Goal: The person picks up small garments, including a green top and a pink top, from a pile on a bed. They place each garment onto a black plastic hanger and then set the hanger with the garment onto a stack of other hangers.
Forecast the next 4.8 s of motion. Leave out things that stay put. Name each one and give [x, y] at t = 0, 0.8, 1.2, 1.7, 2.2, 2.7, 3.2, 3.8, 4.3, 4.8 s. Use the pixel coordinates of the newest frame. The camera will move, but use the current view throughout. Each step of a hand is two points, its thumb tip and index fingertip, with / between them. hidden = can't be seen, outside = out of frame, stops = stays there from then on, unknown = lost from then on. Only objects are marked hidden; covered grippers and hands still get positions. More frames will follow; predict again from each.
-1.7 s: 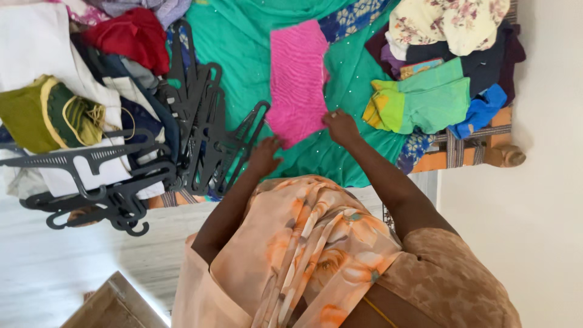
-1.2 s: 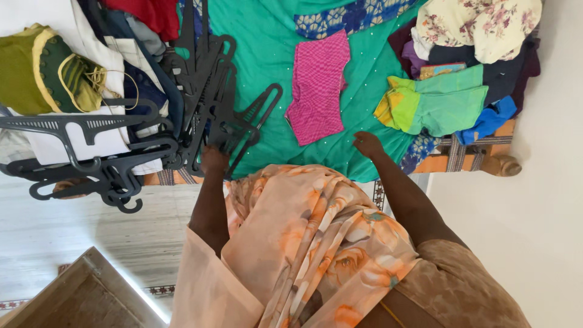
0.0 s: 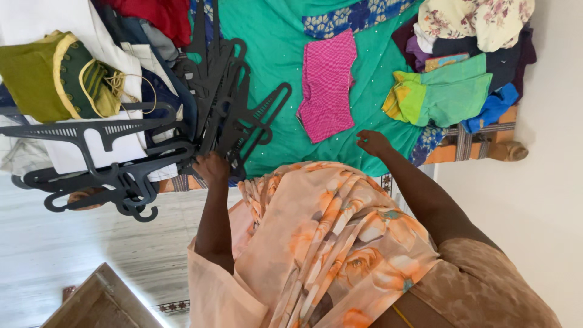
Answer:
pink patterned blouse: [328, 87] [328, 87] [328, 87] [342, 95] [342, 84] [326, 86] [361, 88] [350, 74] [333, 76] [318, 78]
black plastic hanger: [223, 105] [208, 67] [287, 118] [291, 122] [296, 113] [345, 48] [394, 64] [364, 55] [384, 44] [345, 45]
left hand: [220, 157]/[214, 156] [210, 132]/[207, 137] [269, 158]/[262, 166] [274, 161]/[266, 166] [281, 152]/[273, 155] [318, 111]/[320, 104] [346, 116]/[346, 98] [334, 108]/[335, 105] [356, 129]/[356, 109] [330, 75]/[329, 68]
right hand: [353, 142]/[355, 134] [363, 137]/[365, 129] [353, 142]/[352, 135] [343, 136]/[344, 134] [359, 102]/[361, 103] [367, 70]/[365, 69] [355, 116]/[351, 99] [353, 113]/[355, 91] [353, 98]/[358, 84] [345, 108]/[346, 94]

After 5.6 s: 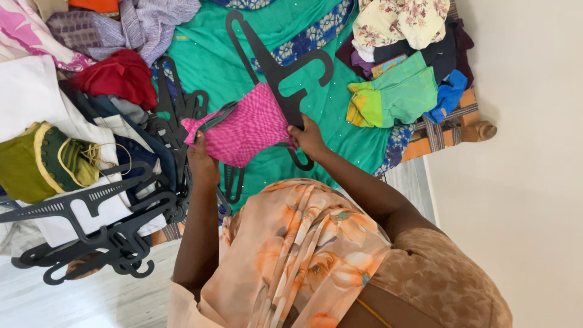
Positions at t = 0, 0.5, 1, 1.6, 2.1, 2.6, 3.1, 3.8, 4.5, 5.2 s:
pink patterned blouse: [243, 128] [275, 110] [267, 137] [246, 143] [242, 147] [244, 89] [236, 85] [266, 104] [268, 106] [280, 133]
black plastic hanger: [273, 82] [260, 82] [257, 90] [247, 109] [242, 126] [237, 83] [231, 73] [254, 93] [256, 106] [277, 131]
left hand: [200, 135]/[210, 132] [242, 134]/[223, 121] [253, 121]/[240, 120] [229, 122]/[223, 132] [218, 121]/[210, 124] [252, 135]/[242, 122] [269, 133]/[254, 114] [233, 166]/[241, 146] [235, 167]/[245, 153] [247, 176]/[256, 170]
right hand: [288, 128]/[290, 116] [291, 125]/[293, 118] [295, 129]/[294, 124] [283, 139]/[289, 138] [279, 145]/[286, 141] [272, 136]/[268, 123] [256, 149]/[251, 122] [274, 94]/[282, 68] [294, 102]/[300, 107] [320, 100]/[332, 76]

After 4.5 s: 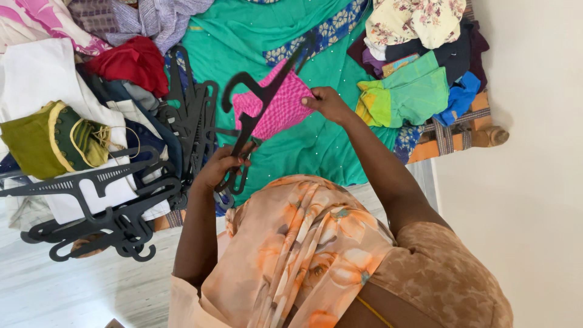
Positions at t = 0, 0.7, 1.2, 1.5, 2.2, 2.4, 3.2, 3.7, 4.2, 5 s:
pink patterned blouse: [276, 102] [287, 130] [302, 143] [281, 106] [280, 132] [279, 130] [301, 119] [290, 158] [267, 85] [279, 137]
black plastic hanger: [264, 102] [285, 128] [290, 126] [275, 101] [267, 107] [266, 109] [285, 106] [284, 138] [277, 126] [278, 167]
left hand: [241, 162]/[251, 149] [252, 171]/[261, 166] [241, 138]/[224, 115] [245, 136]/[240, 131] [256, 129]/[248, 131] [263, 144]/[220, 121] [245, 142]/[216, 123] [248, 150]/[247, 148] [241, 139]/[246, 129] [266, 146]/[257, 136]
right hand: [302, 99]/[308, 105] [328, 98]/[342, 74] [307, 123]/[320, 116] [299, 115]/[318, 114] [297, 123]/[318, 123] [298, 125]/[319, 123] [321, 113]/[342, 107] [307, 138]/[306, 129] [315, 114]/[304, 106] [291, 129]/[295, 115]

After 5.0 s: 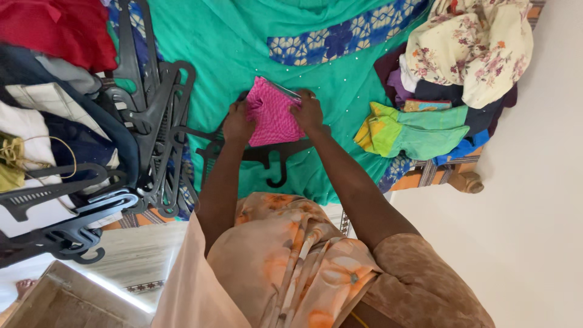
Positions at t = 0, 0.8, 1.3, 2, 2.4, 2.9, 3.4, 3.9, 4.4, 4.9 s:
pink patterned blouse: [272, 113] [279, 100] [293, 117] [274, 186] [249, 191] [207, 211] outside outside outside outside
black plastic hanger: [264, 150] [271, 140] [285, 140] [276, 162] [256, 173] [195, 182] outside [41, 161] [56, 158] [25, 168]
left hand: [254, 120]/[244, 104] [247, 149]/[250, 136] [245, 139]/[251, 125] [251, 152]/[254, 150] [236, 159]/[235, 156] [174, 165]/[164, 158] outside [40, 158]/[57, 129] [37, 129]/outside [105, 66]/[54, 39]
right hand: [290, 108]/[298, 90] [303, 139]/[302, 126] [319, 136]/[316, 126] [295, 155]/[291, 142] [283, 159]/[276, 149] [259, 143]/[256, 127] [47, 96]/[6, 72] [134, 128]/[106, 114] [147, 119]/[124, 105] [146, 84]/[104, 48]

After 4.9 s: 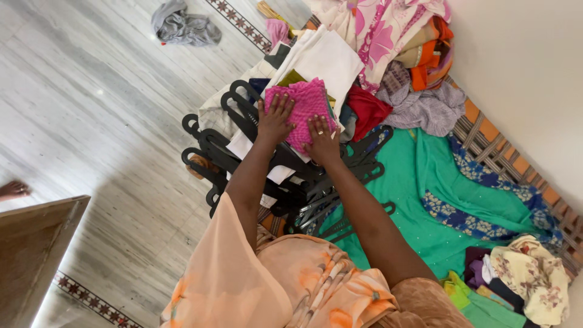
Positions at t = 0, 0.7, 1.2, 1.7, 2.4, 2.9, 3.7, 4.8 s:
black slotted plastic hanger: [351, 223] [351, 223] [351, 223] [351, 223] [351, 223] [328, 193] [355, 203] [392, 237]
left hand: [296, 124]/[294, 100] [299, 128]/[300, 105] [298, 128]/[298, 106] [290, 135]/[290, 111] [242, 163]/[234, 138] [220, 168]/[206, 141] [224, 227]/[215, 212] [314, 238]/[310, 219]
right hand: [303, 146]/[310, 119] [307, 139]/[311, 112] [301, 150]/[307, 120] [297, 158]/[298, 133] [312, 197]/[312, 182] [302, 208]/[308, 200] [324, 200]/[333, 205] [372, 242]/[374, 238]

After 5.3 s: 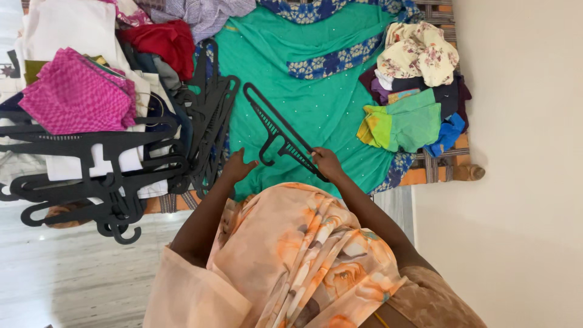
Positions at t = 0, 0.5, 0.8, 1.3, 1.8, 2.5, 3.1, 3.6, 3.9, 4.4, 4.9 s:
black slotted plastic hanger: [283, 135] [269, 143] [260, 127] [261, 128] [299, 163] stops
red blouse: [164, 44] [164, 44] [164, 44] [192, 62] [312, 139] [303, 125] [317, 120] [297, 118] [291, 125] [266, 147] [267, 149]
left hand: [260, 162]/[243, 145] [213, 112]/[194, 94] [189, 71]/[170, 47] [207, 86]/[204, 82] [297, 154]/[299, 142] [295, 147]/[287, 131] [256, 133]/[257, 126] [229, 122]/[231, 114] [235, 164]/[243, 156] [243, 217]/[235, 203] [244, 242]/[233, 231]
right hand: [311, 151]/[308, 150] [300, 157]/[299, 155] [291, 149]/[291, 149] [291, 154]/[293, 150] [319, 129]/[308, 126] [302, 156]/[300, 129] [373, 94]/[371, 92] [367, 88]/[367, 84] [355, 131]/[349, 127] [288, 166]/[285, 156] [282, 160]/[281, 154]

